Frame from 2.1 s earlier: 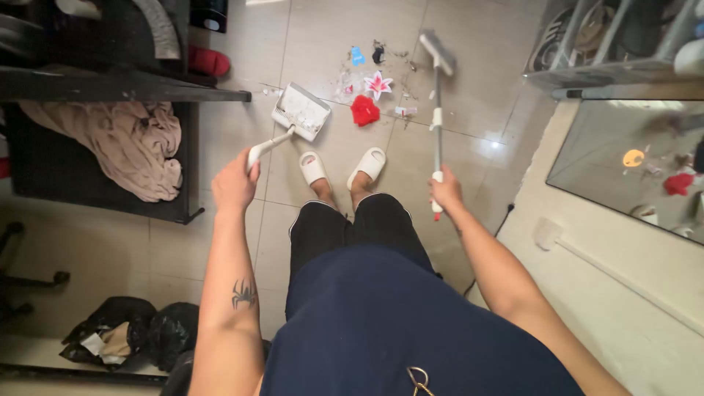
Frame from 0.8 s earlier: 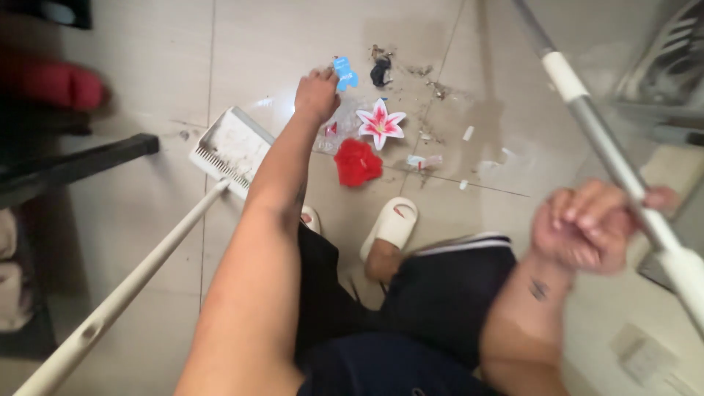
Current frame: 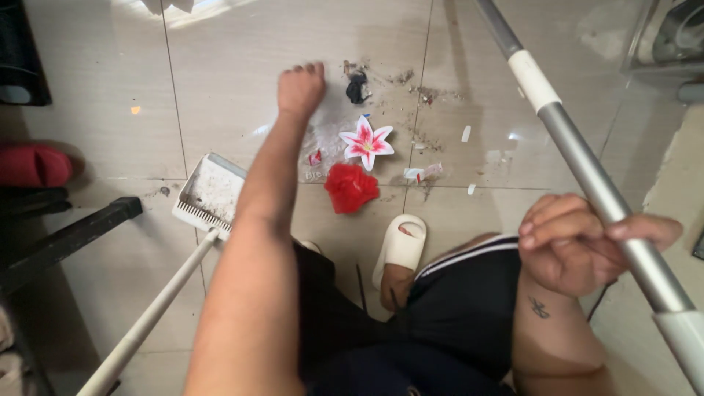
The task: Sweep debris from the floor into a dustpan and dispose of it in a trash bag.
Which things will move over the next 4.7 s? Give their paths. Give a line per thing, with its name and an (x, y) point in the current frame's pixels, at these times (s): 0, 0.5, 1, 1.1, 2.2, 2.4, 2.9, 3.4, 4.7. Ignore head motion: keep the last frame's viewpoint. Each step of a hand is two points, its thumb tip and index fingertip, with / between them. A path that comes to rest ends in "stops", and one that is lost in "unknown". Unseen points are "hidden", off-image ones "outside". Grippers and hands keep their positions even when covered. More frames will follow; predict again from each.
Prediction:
white and grey broom: (533, 80) (548, 74) (540, 78) (542, 78) (546, 81) (546, 82) (574, 62) outside hidden
small blue plastic piece: (331, 98) (338, 99) (366, 144) (365, 148) hidden hidden (400, 120) outside hidden
pink and white lily flower: (366, 142) (366, 142) (366, 142) (366, 142) (379, 172) (386, 163) (424, 134) hidden hidden
left hand: (317, 79)/(314, 73) (342, 92)/(337, 89) (365, 141)/(365, 135) (366, 145)/(365, 137) (380, 161)/(381, 155) (384, 153)/(384, 147) (400, 127)/(401, 117) outside unknown
right hand: (564, 221)/(615, 225) (580, 178)/(608, 173) (570, 182)/(595, 177) (569, 185)/(596, 180) (561, 183)/(591, 179) (559, 186)/(591, 182) (584, 123)/(571, 114) outside unknown

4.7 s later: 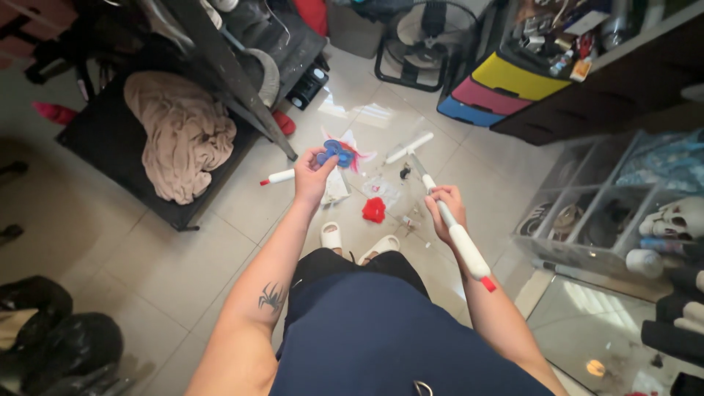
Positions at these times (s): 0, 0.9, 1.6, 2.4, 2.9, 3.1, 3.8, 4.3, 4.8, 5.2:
white and grey broom: (428, 183) (317, 268) (176, 321) (30, 315) outside outside outside outside outside outside
small blue plastic piece: (336, 154) (240, 301) (128, 378) (125, 343) (38, 355) (11, 347) outside outside (10, 305) (27, 308)
pink and white lily flower: (349, 153) (244, 291) (124, 370) (126, 333) (42, 342) (12, 335) outside outside (1, 304) (1, 304)
left hand: (335, 157)/(328, 149) (244, 303)/(236, 303) (137, 380)/(132, 379) (127, 346)/(129, 347) (39, 355)/(42, 357) (11, 347)/(13, 349) outside outside (11, 305)/(11, 307) (60, 304)/(65, 305)
right hand: (427, 198)/(431, 199) (301, 259)/(311, 262) (166, 333)/(172, 325) (11, 298)/(36, 290) outside outside outside outside outside outside

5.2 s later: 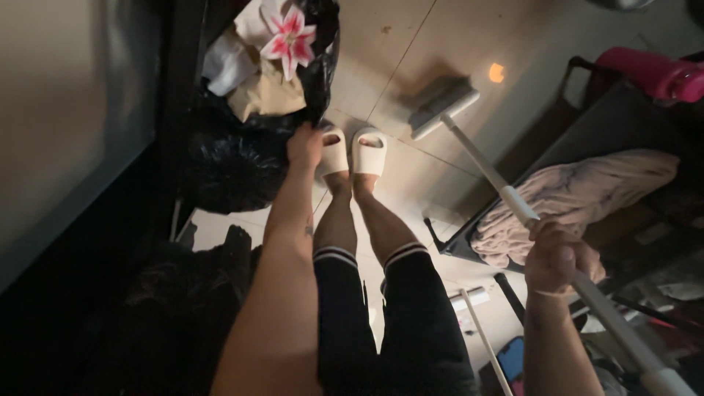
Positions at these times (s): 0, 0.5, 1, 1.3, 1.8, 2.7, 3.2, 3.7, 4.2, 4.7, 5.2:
white and grey broom: (518, 205) (523, 213) (525, 215) (533, 231) (531, 231) (545, 240) (537, 342) outside outside outside outside
small blue plastic piece: (318, 136) (315, 154) (331, 145) (333, 147) (357, 93) (353, 116) (456, 231) (475, 368) outside outside outside
left hand: (316, 138)/(315, 141) (314, 155)/(312, 150) (332, 150)/(332, 149) (334, 149)/(328, 143) (361, 97)/(353, 92) (352, 127)/(351, 127) (449, 236)/(447, 230) (471, 366)/(465, 361) outside outside outside
right hand: (566, 252)/(555, 258) (561, 254)/(548, 260) (559, 240)/(554, 260) (570, 268)/(555, 278) (561, 270)/(547, 279) (567, 267)/(549, 268) (536, 363)/(550, 348) outside outside outside outside

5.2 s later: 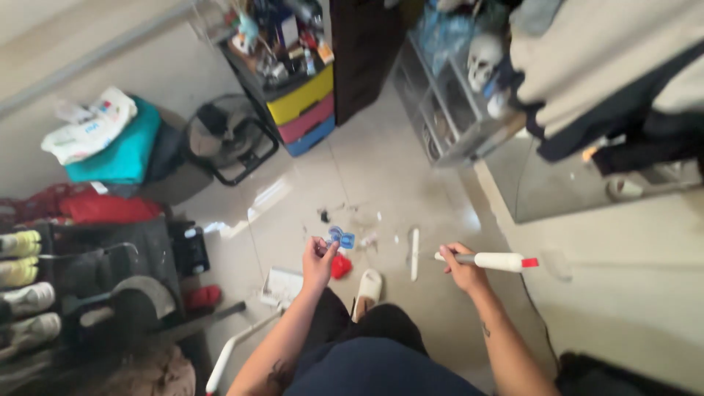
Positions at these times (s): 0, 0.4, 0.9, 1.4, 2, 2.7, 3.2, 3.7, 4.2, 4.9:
white and grey broom: (442, 256) (429, 191) (398, 107) (387, 95) (390, 102) (402, 143) (379, 186) (342, 239) (236, 257) (295, 289)
white long-handled dustpan: (282, 288) (282, 288) (282, 288) (282, 288) (282, 288) (282, 288) (282, 288) (266, 293) (242, 322) (240, 381)
small blue plastic piece: (341, 238) (336, 145) outside outside outside hidden hidden hidden hidden hidden
left hand: (337, 245)/(326, 248) (326, 150)/(323, 151) outside outside outside (297, 63)/(289, 43) (216, 257)/(209, 248) (242, 362)/(229, 360) outside outside
right hand: (442, 249)/(441, 254) (434, 182)/(433, 189) (404, 100)/(403, 109) (402, 89)/(398, 100) (406, 93)/(402, 104) (414, 150)/(416, 150) (419, 172)/(403, 184) (382, 265)/(384, 266) (276, 277)/(277, 271) (356, 292)/(347, 283)

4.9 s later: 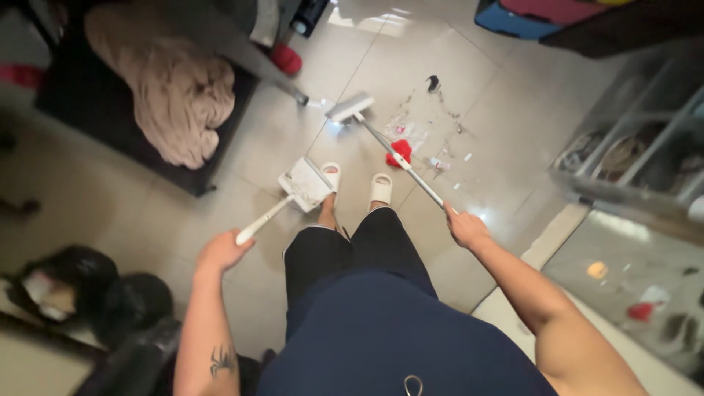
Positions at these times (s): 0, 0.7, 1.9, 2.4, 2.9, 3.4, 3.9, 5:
white and grey broom: (400, 161) (432, 170) (327, 198) (307, 211) (266, 209) (348, 211) (314, 215) (416, 152)
white long-handled dustpan: (306, 184) (302, 203) (286, 245) (271, 241) (267, 270) (273, 265) (285, 255) (318, 180)
left hand: (253, 242)/(244, 240) (281, 298)/(272, 301) (261, 325)/(253, 330) (266, 333)/(259, 336) (260, 353)/(257, 359) (265, 342)/(261, 348) (273, 336)/(266, 341) (313, 249)/(297, 252)
right hand: (448, 219)/(445, 203) (495, 203)/(483, 191) (367, 241)/(359, 223) (365, 245)/(349, 225) (326, 219)/(317, 209) (424, 225)/(408, 214) (380, 205)/(361, 204) (469, 194)/(461, 179)

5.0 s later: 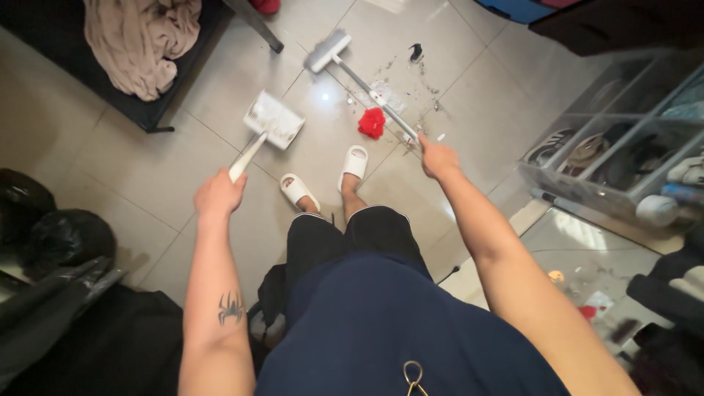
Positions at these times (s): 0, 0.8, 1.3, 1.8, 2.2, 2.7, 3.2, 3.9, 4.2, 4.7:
white and grey broom: (377, 99) (442, 49) (426, 62) (434, 73) (439, 81) (417, 73) (497, 75) (618, 121) (679, 51) outside
white long-handled dustpan: (274, 120) (332, 63) (332, 63) (332, 63) (332, 63) (332, 63) (332, 63) (332, 63) hidden hidden
tiny shiny metal piece: hidden (346, 100) (346, 100) (346, 100) (341, 95) (359, 77) (372, 80) (531, 15) outside hidden
left hand: (243, 177)/(227, 180) (288, 70)/(278, 47) (348, 108)/(347, 107) (341, 104)/(340, 103) (340, 102)/(340, 101) (359, 74)/(357, 72) (377, 68)/(383, 69) (529, 13)/(531, 6) outside outside
right hand: (426, 152)/(420, 136) (468, 53)/(480, 51) (457, 65)/(457, 65) unknown

